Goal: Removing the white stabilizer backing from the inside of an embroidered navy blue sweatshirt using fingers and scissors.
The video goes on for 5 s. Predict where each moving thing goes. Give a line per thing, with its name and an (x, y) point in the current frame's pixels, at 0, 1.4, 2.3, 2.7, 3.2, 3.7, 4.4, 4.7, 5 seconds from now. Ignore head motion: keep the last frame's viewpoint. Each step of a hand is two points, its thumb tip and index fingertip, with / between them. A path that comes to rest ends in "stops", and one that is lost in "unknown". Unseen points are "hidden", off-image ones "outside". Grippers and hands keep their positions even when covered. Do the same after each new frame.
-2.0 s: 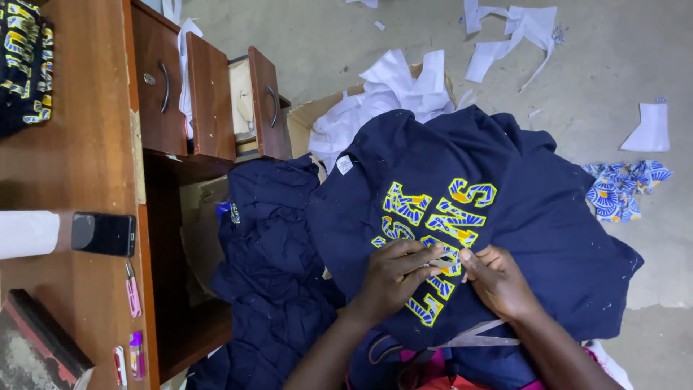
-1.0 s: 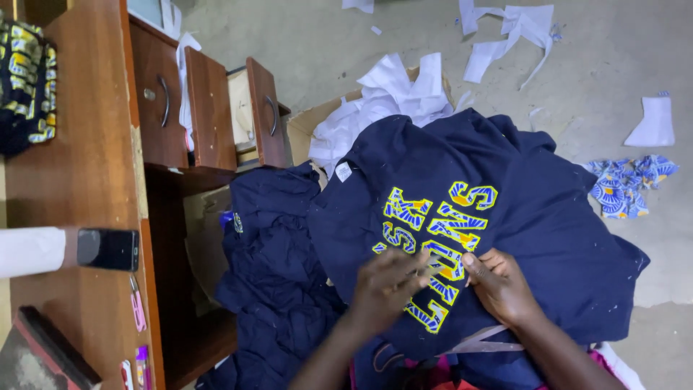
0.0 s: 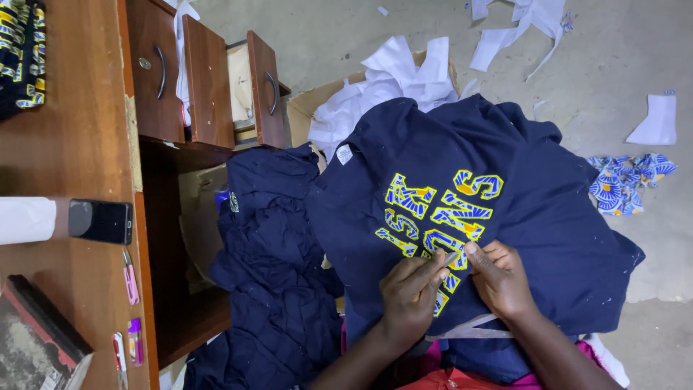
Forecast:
black thread snips: (448, 258) (448, 247) (438, 238) (450, 230) (450, 233) (451, 232) (463, 237) (462, 239) (467, 243)
left hand: (444, 270)/(443, 252) (429, 248)/(447, 242) (426, 243)/(433, 223) (433, 234)/(450, 228) (435, 235)/(445, 225) (432, 228)/(448, 225) (441, 237)/(463, 231) (445, 238)/(461, 229) (447, 245)/(470, 233)
right hand: (467, 246)/(487, 272) (465, 245)/(450, 239) (474, 258)/(467, 242) (474, 257)/(466, 241) (473, 259)/(465, 244) (476, 257)/(465, 241) (467, 254)/(495, 273) (466, 258)/(501, 272) (467, 257)/(505, 268)

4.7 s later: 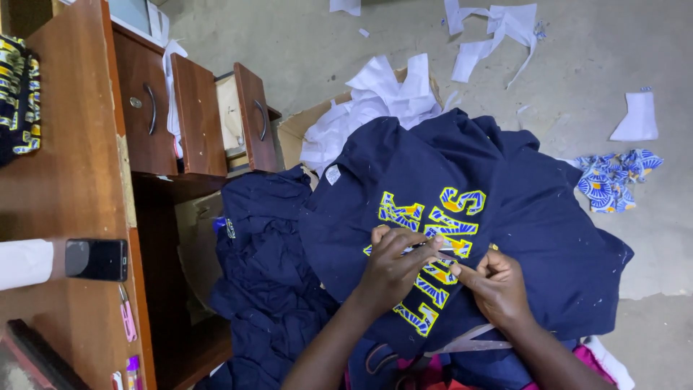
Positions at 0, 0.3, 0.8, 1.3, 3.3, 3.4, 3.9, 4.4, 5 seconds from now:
navy embroidered sweatshirt: (457, 225) (457, 227) (455, 229) (453, 228) (423, 212) (425, 220) (425, 245) (436, 251) (439, 274)
black thread snips: (443, 253) (448, 257) (444, 258) (439, 253) (85, 357) (79, 363) stops
left hand: (429, 253)/(442, 243) (430, 260)/(451, 246) (430, 260)/(451, 252) (428, 262)/(446, 250) (85, 358)/(106, 348) (82, 367)/(87, 356) (105, 327)/(113, 315) (400, 230)/(406, 226) (456, 365)/(460, 342)
right hand: (453, 270)/(488, 281) (453, 269)/(491, 277) (453, 269)/(492, 278) (451, 271)/(493, 279) (482, 267)/(466, 246) (471, 255)/(475, 267) (453, 281)/(471, 310) (480, 274)/(505, 255) (475, 281)/(448, 274)

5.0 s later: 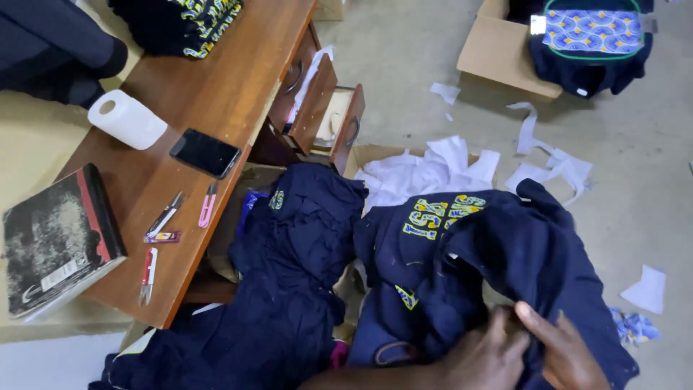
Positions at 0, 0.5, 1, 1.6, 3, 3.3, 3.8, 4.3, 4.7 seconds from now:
navy embroidered sweatshirt: (509, 282) (546, 314) (558, 328) (565, 351) (546, 308) (553, 321) (568, 327) (576, 332) (567, 326)
white stabilizer backing sheet: hidden (504, 341) (595, 217) (552, 250) (495, 267) (497, 274) (493, 297) (503, 304) (479, 291)
left hand: (513, 346)/(523, 329) (532, 296)/(542, 253) (514, 296)/(516, 282) (500, 300)/(510, 289) (448, 317)/(471, 289) (464, 314)/(471, 310) (417, 320)/(433, 315) (470, 295)/(475, 280) (455, 271)/(460, 262)
right hand: (530, 304)/(501, 296) (525, 336)/(536, 310) (582, 262)/(578, 221) (587, 272)/(557, 231) (546, 308)/(536, 299) (559, 298)/(554, 291) outside/(520, 351) (546, 325)/(552, 289) (468, 288)/(508, 258)

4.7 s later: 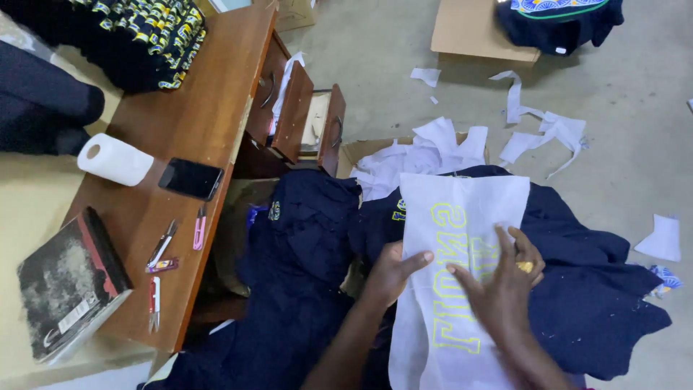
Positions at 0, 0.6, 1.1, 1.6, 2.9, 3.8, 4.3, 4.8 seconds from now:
navy embroidered sweatshirt: (547, 292) (550, 293) (550, 292) (554, 302) (546, 291) (547, 305) (560, 300) (554, 302)
white stabilizer backing sheet: (460, 271) (454, 284) (460, 285) (472, 274) (470, 272) (467, 286) (472, 287) (499, 248)
long white stabilizer strip: hidden hidden (265, 267) (370, 263) hidden hidden hidden hidden
left hand: (431, 255)/(438, 245) (418, 271)/(431, 259) (377, 259)/(384, 248) (383, 253)/(384, 247) (455, 308)/(426, 261) (400, 352)/(401, 330) (443, 206)/(441, 188) (437, 322)/(430, 300)
right hand: (451, 269)/(486, 234) (444, 284)/(430, 254) (437, 288)/(439, 260) (455, 311)/(450, 283) (492, 283)/(481, 280) (509, 309)/(503, 304) (500, 355)/(501, 333) (538, 188)/(528, 177)

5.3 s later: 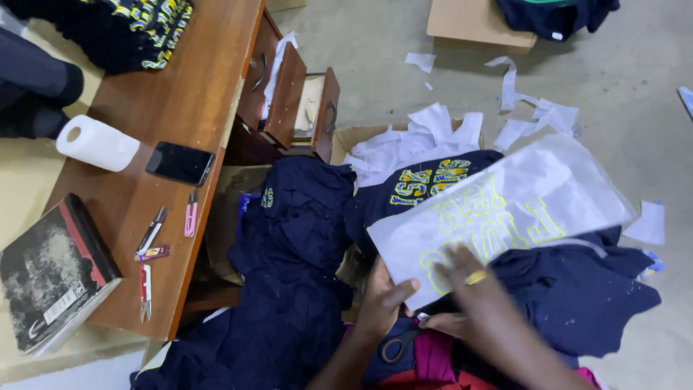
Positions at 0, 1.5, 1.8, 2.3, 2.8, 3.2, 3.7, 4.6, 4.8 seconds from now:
large dark-handled scissors: (412, 334) (369, 255) (357, 222) (432, 321) (417, 333) (426, 316) (435, 303) (438, 273) (439, 268)
white stabilizer backing sheet: (498, 217) (500, 225) (506, 223) (548, 206) (548, 219) (554, 218) (556, 220) (557, 231) (558, 229)
left hand: (419, 280)/(412, 250) (399, 299)/(400, 268) (393, 258)/(388, 237) (413, 350)/(411, 328) (396, 379)/(394, 351) (414, 343)/(402, 334) (427, 342)/(419, 321) (432, 314)/(420, 292) (434, 302)/(422, 292)
right hand: (436, 303)/(445, 261) (438, 316)/(438, 317) (444, 323)/(449, 329) (505, 279)/(491, 261) (485, 296)/(474, 272) (465, 311)/(453, 294) (453, 315)/(443, 300) (464, 307)/(448, 280) (464, 307)/(445, 281)

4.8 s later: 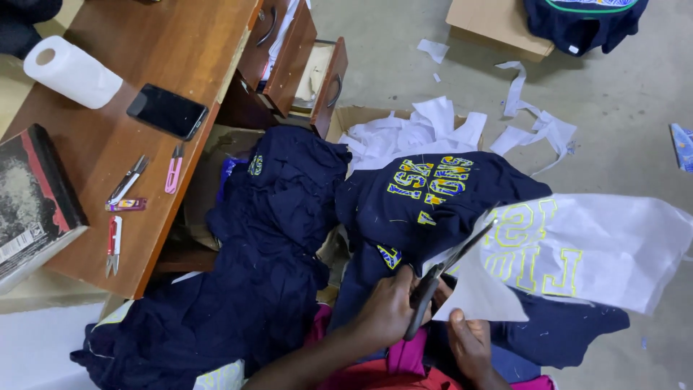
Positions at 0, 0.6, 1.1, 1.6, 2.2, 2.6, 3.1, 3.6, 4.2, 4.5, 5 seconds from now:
navy embroidered sweatshirt: (547, 309) (549, 317) (544, 312) (535, 298) (557, 290) (572, 296) (552, 273) (535, 284) (562, 310) (557, 320) (577, 327)
large dark-handled scissors: (439, 271) (437, 258) (423, 249) (437, 261) (475, 181) (431, 270) (384, 166) (486, 239) (455, 257) (506, 229) (538, 229)
white stabilizer backing sheet: (563, 249) (566, 255) (556, 242) (535, 230) (518, 232) (463, 266) (455, 237) (485, 264) (519, 314) (494, 319) (519, 312)
small white stabilizer piece: (480, 295) (478, 289) (477, 269) (583, 369) (517, 303) hidden hidden hidden hidden hidden hidden
left hand: (425, 303)/(414, 292) (425, 296)/(417, 272) (425, 275)/(411, 269) (443, 295)/(436, 281) (476, 209)/(468, 192) (471, 313)/(453, 261) (420, 218)/(412, 184) (454, 272)/(444, 251) (446, 273)/(450, 271) (498, 286)/(540, 264) (529, 260)/(548, 255)
right hand: (454, 313)/(437, 283) (454, 309)/(435, 284) (452, 308)/(434, 286) (620, 323)/(624, 328) (550, 249)/(560, 277) (454, 207)/(467, 213) (498, 267)/(517, 255) (425, 283)/(430, 279) (485, 357)/(499, 347) (461, 365)/(464, 342) (500, 359)/(489, 348)

